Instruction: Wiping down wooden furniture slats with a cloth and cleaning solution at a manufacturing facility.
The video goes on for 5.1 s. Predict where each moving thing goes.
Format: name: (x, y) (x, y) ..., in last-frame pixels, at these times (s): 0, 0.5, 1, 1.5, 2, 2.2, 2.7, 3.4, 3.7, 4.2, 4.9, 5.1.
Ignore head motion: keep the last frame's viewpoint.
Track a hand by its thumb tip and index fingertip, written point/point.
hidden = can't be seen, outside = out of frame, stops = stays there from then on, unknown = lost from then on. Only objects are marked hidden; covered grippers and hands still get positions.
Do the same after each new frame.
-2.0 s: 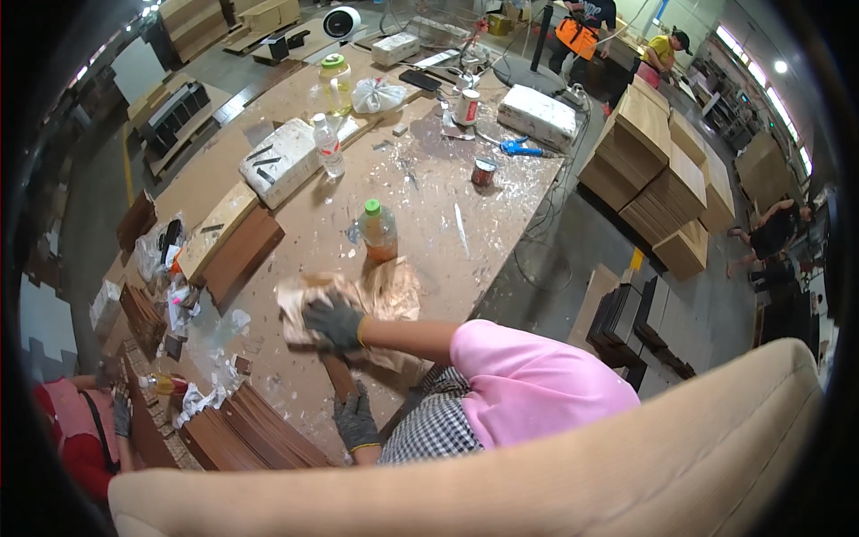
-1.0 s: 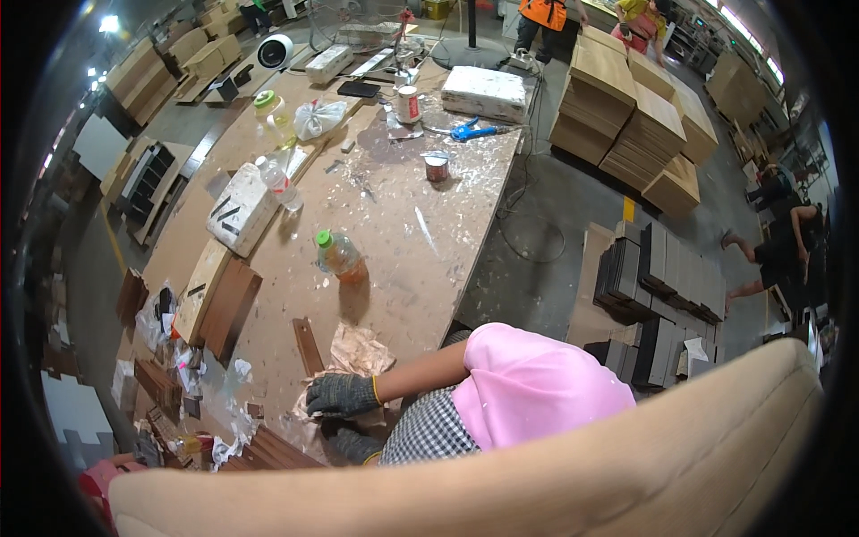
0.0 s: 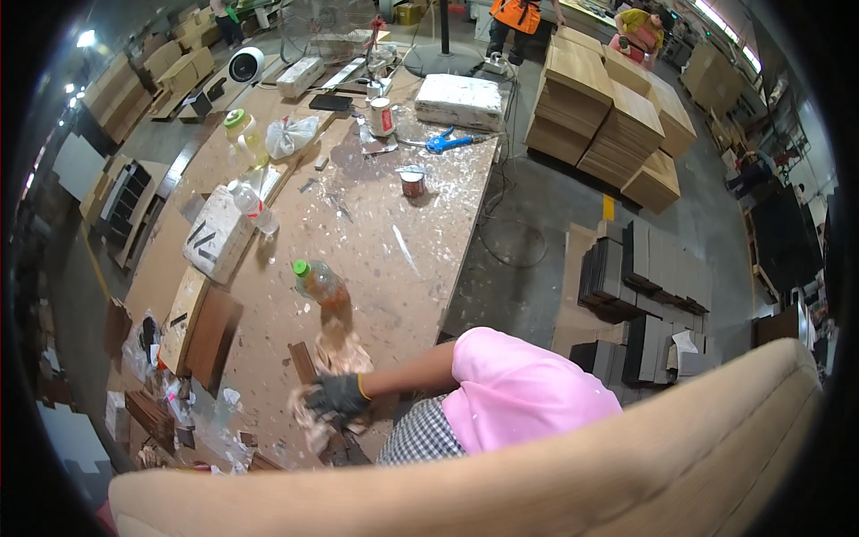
stained beige cloth: (329, 383) (338, 373) (333, 386) (328, 392) (338, 375) (340, 378) (347, 372) (351, 344) (337, 355) (323, 384) (332, 366) (314, 348)
brown wooden slat: (311, 383) (320, 395) (291, 340) (262, 456) (244, 435) (271, 481) (296, 506) hidden hidden hidden hidden hidden
brown wooden slat: hidden hidden hidden hidden hidden hidden hidden (237, 332) (242, 338) (318, 385) (346, 431) (331, 421)
left hand: (322, 392)/(311, 379) (334, 392)/(322, 378) (327, 410)/(312, 396) (221, 448)/(218, 438) (269, 447)/(254, 453) (283, 472)/(261, 491) (282, 478)/(263, 496) (230, 374)/(215, 378) (247, 376)/(240, 380) (357, 420)/(354, 413) (356, 470)/(350, 459) (350, 465)/(345, 452)
right hand: (336, 425)/(321, 422) (312, 422)/(301, 417) (306, 388)/(308, 363) (340, 432)/(320, 410) (353, 392)/(349, 377) (357, 389)/(350, 372) (364, 382)/(352, 361) (363, 353)/(351, 336) (351, 364)/(337, 345) (330, 416)/(307, 400) (317, 356)/(316, 349) (302, 324)/(306, 320)

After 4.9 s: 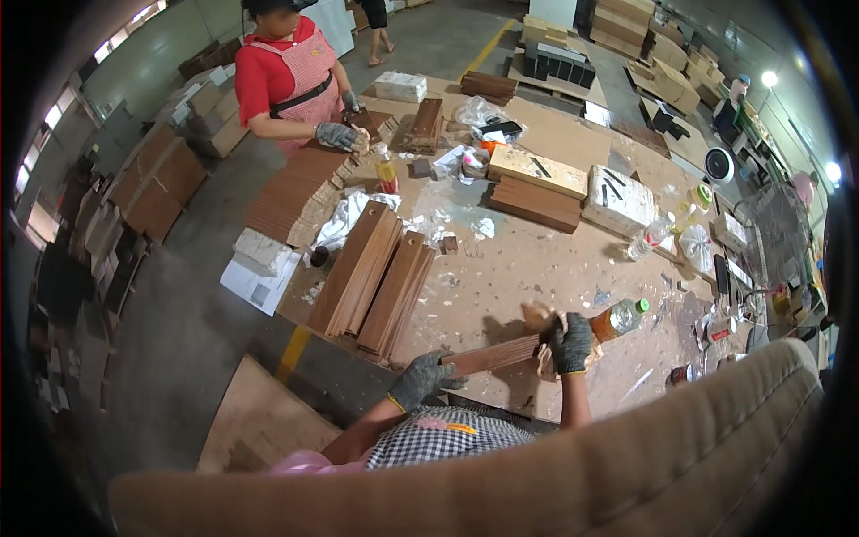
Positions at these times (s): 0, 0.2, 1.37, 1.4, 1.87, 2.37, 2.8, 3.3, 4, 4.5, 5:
stained beige cloth: (548, 336) (569, 320) (533, 353) (526, 351) (562, 337) (534, 371) (511, 343) (559, 299) (492, 328) (502, 349) (517, 366)
brown wooden slat: (497, 356) (499, 339) (503, 337) (505, 349) (499, 338) (509, 334) (533, 330) (480, 306) (524, 310) (409, 295) (364, 272)
left hand: (454, 364)/(458, 356) (453, 356)/(460, 349) (461, 362)/(468, 346) (462, 365)/(468, 349) (464, 356)/(466, 342) (467, 362)/(473, 351) (469, 370)/(474, 341) (458, 370)/(464, 372) (464, 348)/(464, 326) (442, 297)/(413, 263) (410, 273)/(391, 244)
right hand: (558, 321)/(562, 319) (595, 310)/(593, 311) (537, 357)/(548, 344) (527, 357)/(538, 341) (538, 317)/(552, 299) (522, 371)/(520, 370) (517, 337)/(514, 327) (614, 275)/(610, 264) (493, 335)/(498, 328) (458, 383)/(463, 366) (520, 386)/(533, 374)

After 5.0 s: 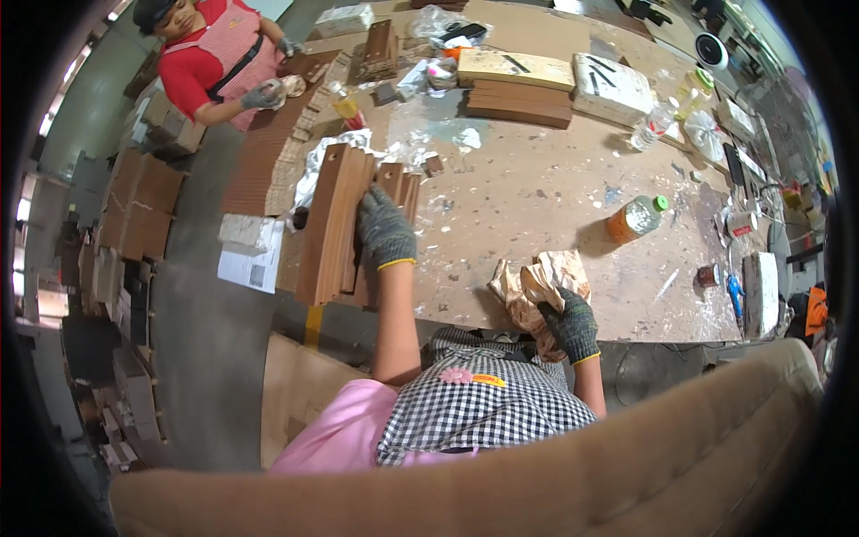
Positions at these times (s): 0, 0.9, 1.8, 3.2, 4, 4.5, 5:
stained beige cloth: (537, 286) (576, 283) (586, 268) (583, 278) (575, 286) (580, 295) (557, 277)
brown wooden slat: hidden hidden hidden hidden (530, 186) (519, 235) (495, 273)
stack of brown wooden slats: (518, 103) (529, 105) (527, 107) (550, 163) stops
left hand: (401, 209)/(373, 184) (513, 128)/(519, 91) (533, 133)/(527, 96) (547, 191)/(560, 146) (484, 184)/(481, 171) (474, 250)/(470, 245) (476, 291)/(479, 288)
right hand: (544, 308)/(555, 292) (573, 310)/(581, 284) (567, 314)/(576, 285) (565, 305)/(572, 284) (565, 298)/(574, 279) (584, 289)/(586, 271) (524, 259)/(530, 234)

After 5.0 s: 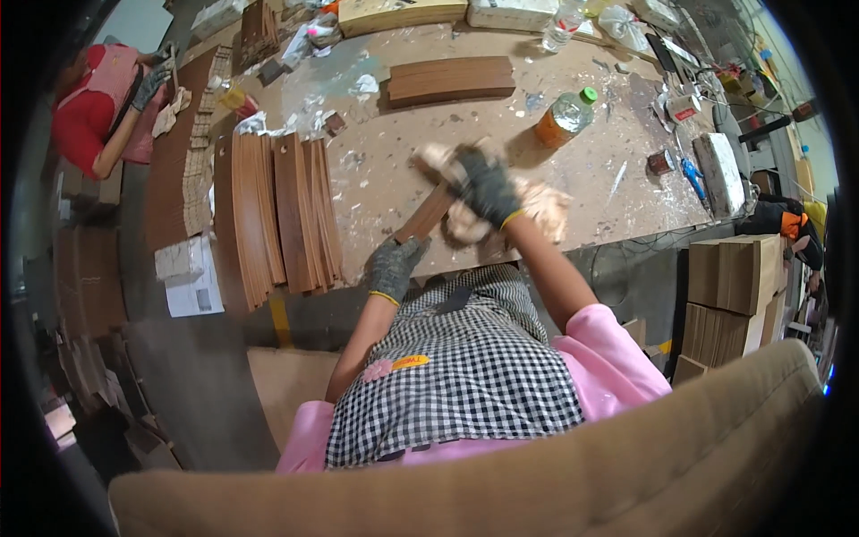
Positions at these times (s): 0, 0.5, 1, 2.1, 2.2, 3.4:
stained beige cloth: (497, 199) (484, 231) (458, 228) (476, 186) (472, 182) (559, 179)
brown wooden slat: (429, 212) (443, 195) (458, 190) (505, 181) (500, 180) (289, 193)
left hand: (414, 237)/(417, 233) (395, 221)/(413, 227) (417, 243)/(420, 230) (462, 254)/(442, 220) (463, 250)/(440, 212) (319, 241)/(287, 230)
right hand: (455, 188)/(455, 161) (443, 282)/(430, 263) (429, 253)/(415, 224) (488, 193)/(487, 210) (478, 193)/(481, 211) (585, 162)/(585, 151)

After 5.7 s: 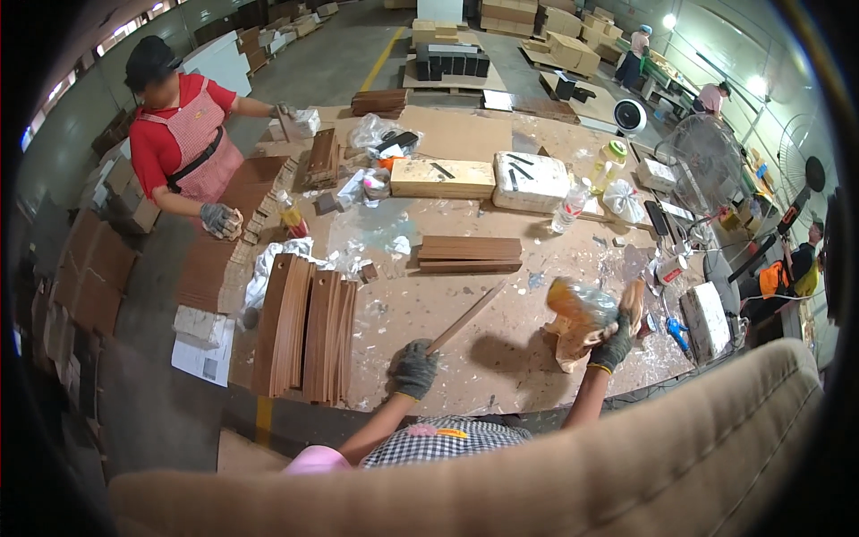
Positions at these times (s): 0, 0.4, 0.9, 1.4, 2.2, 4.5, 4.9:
stained beige cloth: (580, 338) (551, 332) (572, 323) (476, 372) (487, 353) (466, 372) (475, 337)
green-capped bottle of orange liquid: (582, 303) (606, 295) (568, 283) stops
brown wooden slat: (464, 320) (467, 320) (462, 324) (460, 330) (433, 353) stops
left hand: (430, 353)/(424, 347) (437, 352)/(431, 344) (432, 360)/(425, 349) (427, 372)/(419, 356) (424, 386)/(426, 384) (418, 386)/(426, 378) (416, 377)/(428, 381)
right hand: (618, 304)/(616, 301) (615, 313)/(606, 301) (586, 275)/(601, 269) (439, 365)/(433, 345) (463, 326)/(464, 304) (422, 397)/(420, 375) (446, 333)/(447, 312)

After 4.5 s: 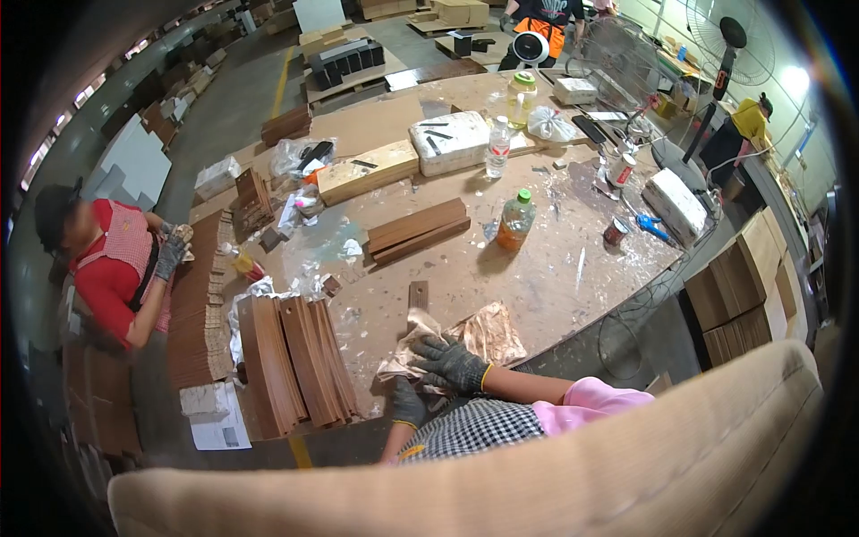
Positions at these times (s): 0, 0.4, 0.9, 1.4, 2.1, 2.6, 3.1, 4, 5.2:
stained beige cloth: (456, 341) (450, 305) (450, 304) (449, 304) (443, 310) (453, 318) stops
left hand: (418, 373)/(422, 363) (413, 366)/(428, 365) (419, 367)/(427, 365) (418, 368)/(421, 367) (422, 379)/(423, 368) (437, 378)/(419, 369) (421, 368)/(423, 368) stops
right hand: (426, 382)/(415, 362) (421, 313)/(414, 293) (422, 311)/(415, 293) (422, 311)/(414, 292) (412, 322)/(406, 303) (424, 333)/(418, 314) stops

